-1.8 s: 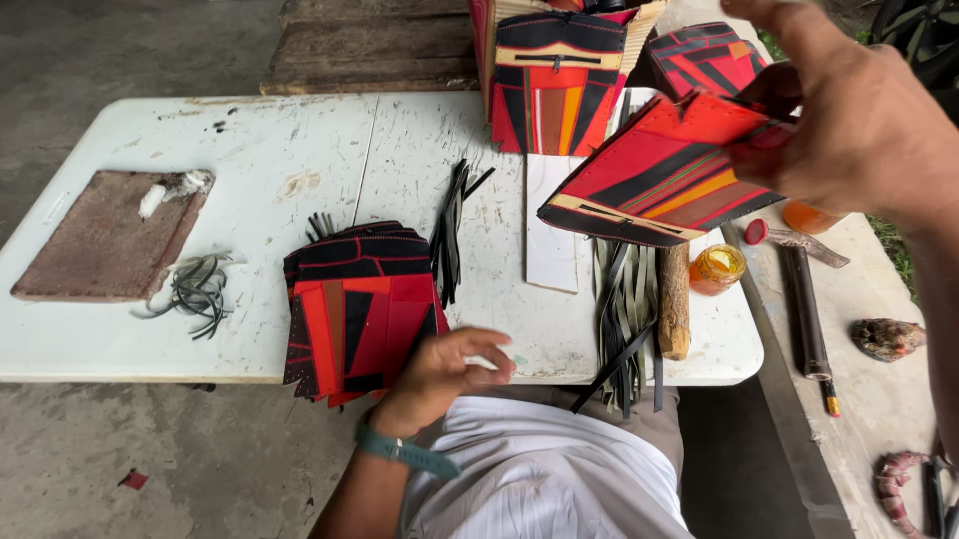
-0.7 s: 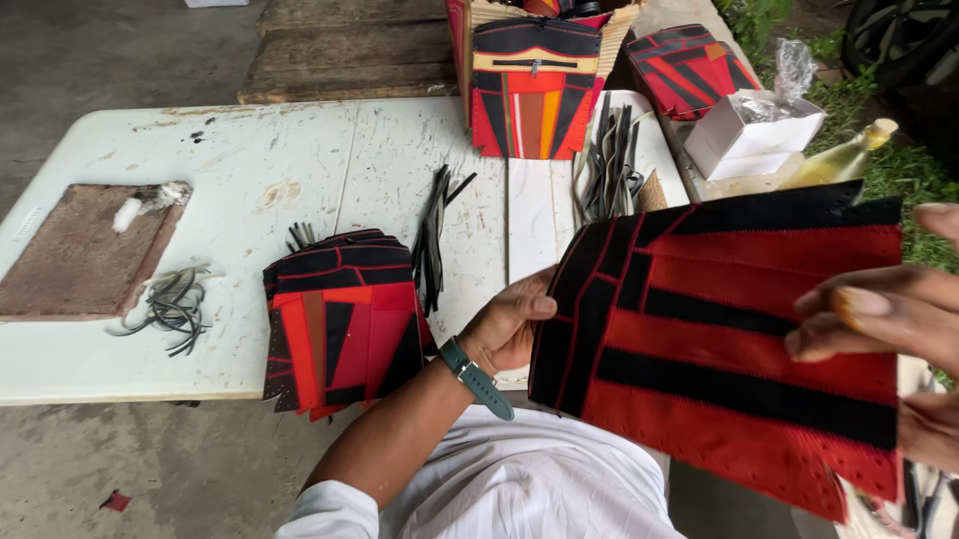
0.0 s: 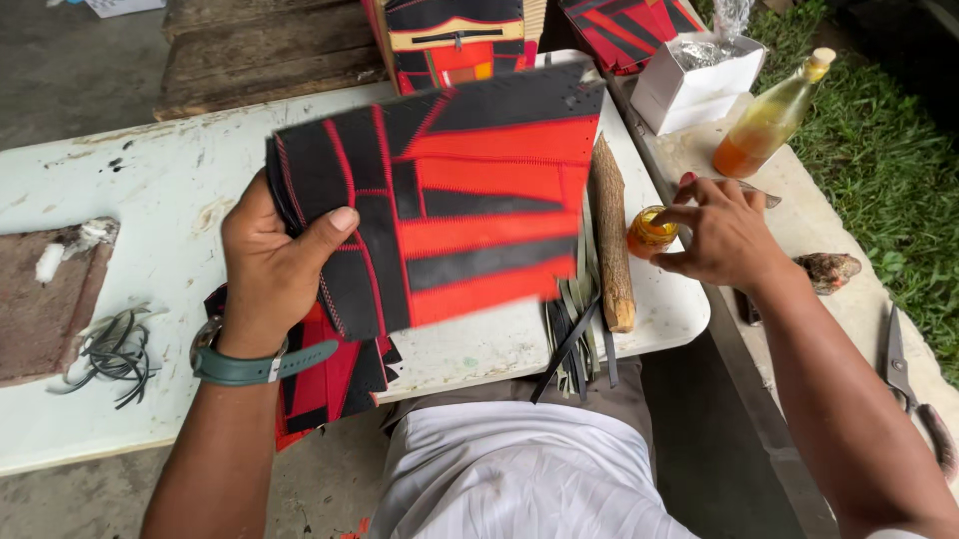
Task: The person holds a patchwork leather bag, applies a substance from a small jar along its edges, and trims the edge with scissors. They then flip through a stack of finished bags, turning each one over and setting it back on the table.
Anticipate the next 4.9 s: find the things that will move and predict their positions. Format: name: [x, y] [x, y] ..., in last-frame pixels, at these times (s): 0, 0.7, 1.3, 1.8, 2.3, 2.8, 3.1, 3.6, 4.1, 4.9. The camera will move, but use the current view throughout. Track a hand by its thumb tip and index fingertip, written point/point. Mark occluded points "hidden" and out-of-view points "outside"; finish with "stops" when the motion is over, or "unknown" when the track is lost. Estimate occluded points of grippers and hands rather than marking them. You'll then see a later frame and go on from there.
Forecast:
red and black patchwork leather bag: [442, 202] [503, 277] [551, 313] [604, 334] [595, 332] [574, 331] [485, 314] [489, 319] [502, 319] [533, 326]
left hand: [359, 223]/[349, 195] [432, 251]/[438, 211] [494, 274]/[509, 246] [552, 284]/[574, 251] [535, 278]/[559, 242] [508, 277]/[528, 241] [432, 268]/[450, 234] [440, 266]/[466, 229] [453, 268]/[475, 237] [476, 273]/[499, 238]
right hand: [654, 267]/[652, 221] [654, 274]/[649, 236] [725, 269]/[693, 223] [675, 268]/[621, 219] [676, 265]/[629, 225] [675, 281]/[640, 241] [692, 268]/[668, 220] [695, 256]/[647, 237] [731, 259]/[675, 239] [661, 301]/[599, 247]

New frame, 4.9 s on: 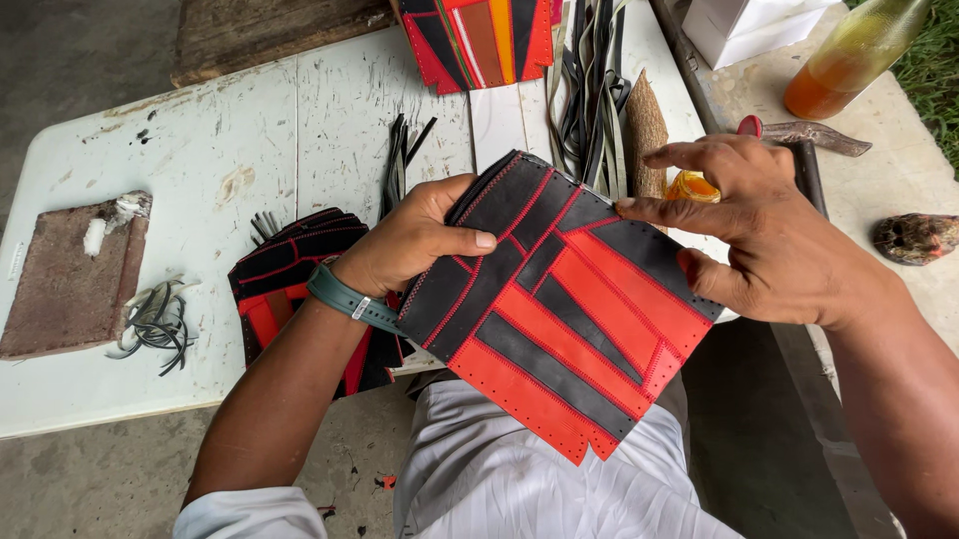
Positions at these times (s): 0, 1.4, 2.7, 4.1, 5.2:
red and black patchwork leather bag: [554, 299] [530, 299] [487, 293] [536, 306] [534, 306]
left hand: [493, 243]/[518, 203] [468, 243]/[491, 205] [407, 245]/[420, 197] [454, 326]/[450, 285] [455, 327]/[449, 291]
right hand: [701, 274]/[629, 213] [676, 286]/[620, 229] [730, 263]/[700, 217] [722, 262]/[663, 203] [734, 233]/[665, 193]

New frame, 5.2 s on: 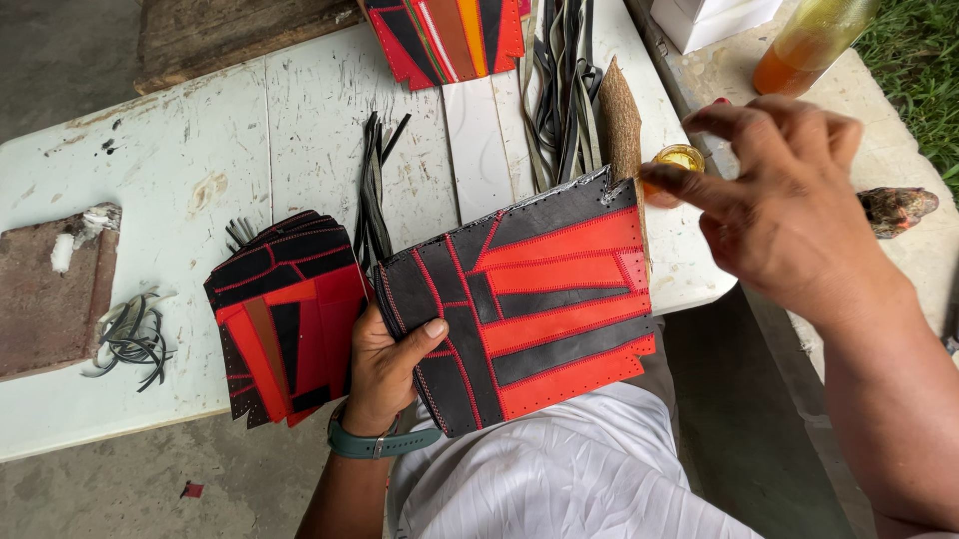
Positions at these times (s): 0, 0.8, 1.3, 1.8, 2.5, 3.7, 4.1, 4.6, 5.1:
red and black patchwork leather bag: [518, 299] [493, 268] [520, 290] [538, 298] [484, 261] [474, 250] [465, 245] [468, 234] [489, 247]
left hand: [440, 324]/[432, 289] [436, 331]/[425, 290] [449, 343]/[442, 293] [460, 350]/[454, 297] [426, 329]/[412, 285] [416, 318]/[401, 277] [405, 312]/[385, 272] [438, 314]/[423, 278] [440, 323]/[429, 286]
right hand: [711, 215]/[641, 178] [719, 178]/[674, 174] [745, 232]/[695, 175] [700, 227]/[625, 172] [708, 203]/[695, 168] [662, 265]/[606, 206] [651, 268]/[611, 217] [724, 185]/[682, 163] [758, 218]/[705, 193]

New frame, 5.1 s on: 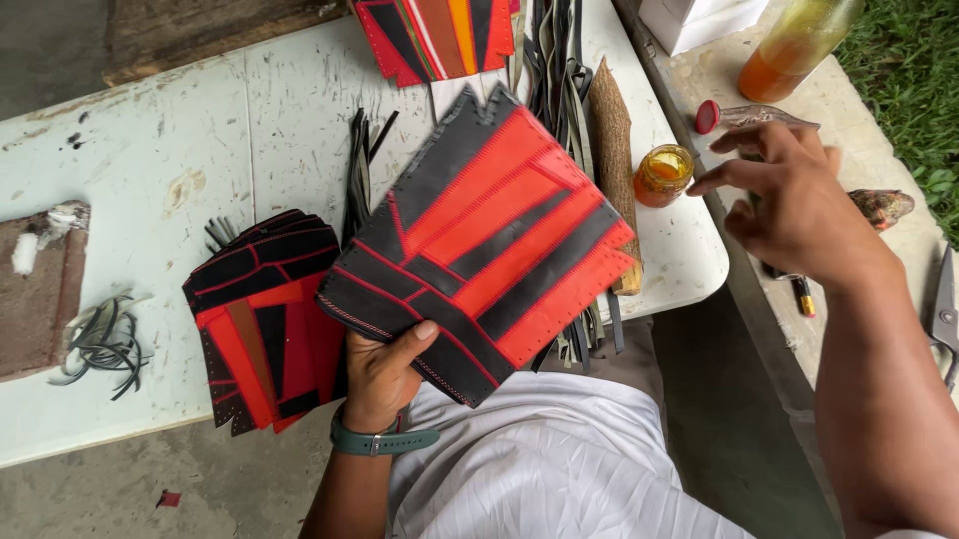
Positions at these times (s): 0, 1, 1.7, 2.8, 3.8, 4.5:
red and black patchwork leather bag: [479, 247] [467, 244] [443, 200] [469, 214] [461, 211] [455, 217]
left hand: [430, 325]/[419, 287] [416, 323]/[398, 282] [426, 307]/[400, 271] [439, 321]/[422, 284] [431, 318]/[414, 285] [423, 312]/[406, 276]
right hand: [742, 219]/[692, 193] [683, 252]/[614, 212] [714, 180]/[674, 180] [681, 285]/[656, 191] [703, 256]/[644, 199] [675, 275]/[624, 208]

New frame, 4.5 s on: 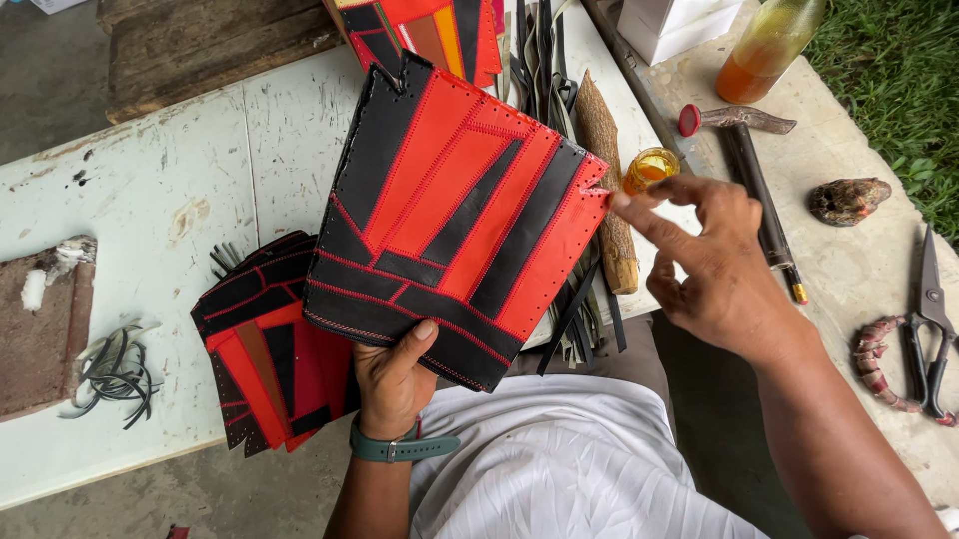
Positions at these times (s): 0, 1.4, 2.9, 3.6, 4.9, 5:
red and black patchwork leather bag: [454, 229] [466, 199] [477, 186] [479, 173] stops
left hand: [427, 324]/[409, 290] [448, 294]/[423, 255] [454, 286]/[421, 249] [463, 279]/[439, 245] stops
right hand: [671, 273]/[616, 210] [670, 204]/[669, 179] [626, 312]/[595, 221] [608, 353]/[563, 290] [605, 354]/[551, 309] [615, 329]/[560, 278]

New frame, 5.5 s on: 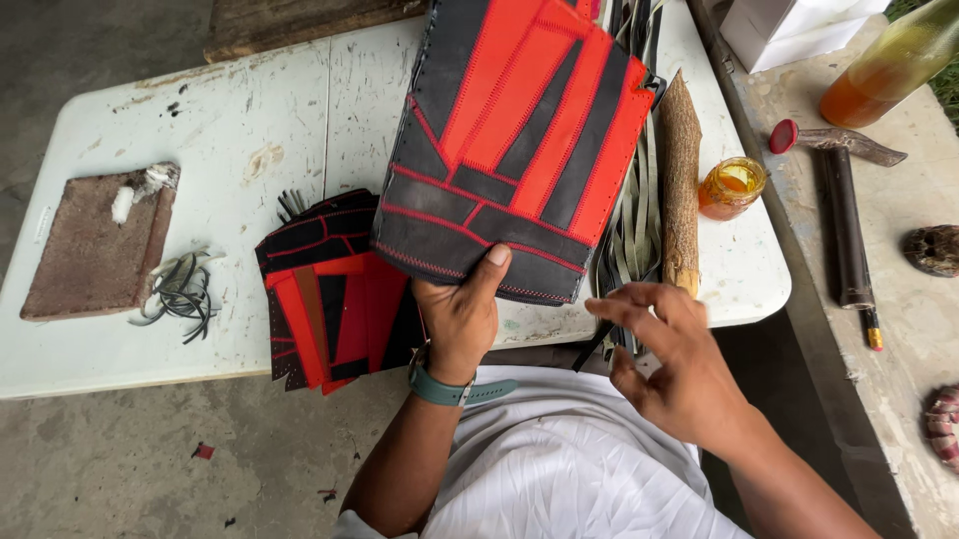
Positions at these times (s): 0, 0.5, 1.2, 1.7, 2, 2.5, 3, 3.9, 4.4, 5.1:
red and black patchwork leather bag: [509, 142] [622, 245] [649, 307] [656, 306] [599, 286] [512, 79] [517, 1] [512, 11] [516, 11] outside
left hand: [502, 253]/[483, 222] [507, 293]/[504, 255] [544, 349]/[560, 336] [557, 340]/[573, 327] [512, 318]/[528, 293] [450, 48]/outside outside outside outside [623, 131]/[631, 113]
right hand: [621, 359]/[591, 305] [702, 283]/[679, 179] [721, 268]/[670, 201] [739, 257]/[672, 211] [776, 252]/[706, 217] [762, 288]/[777, 212] [784, 310]/[799, 253] [799, 344]/[818, 288] [792, 347]/[809, 288] [788, 321]/[820, 248]

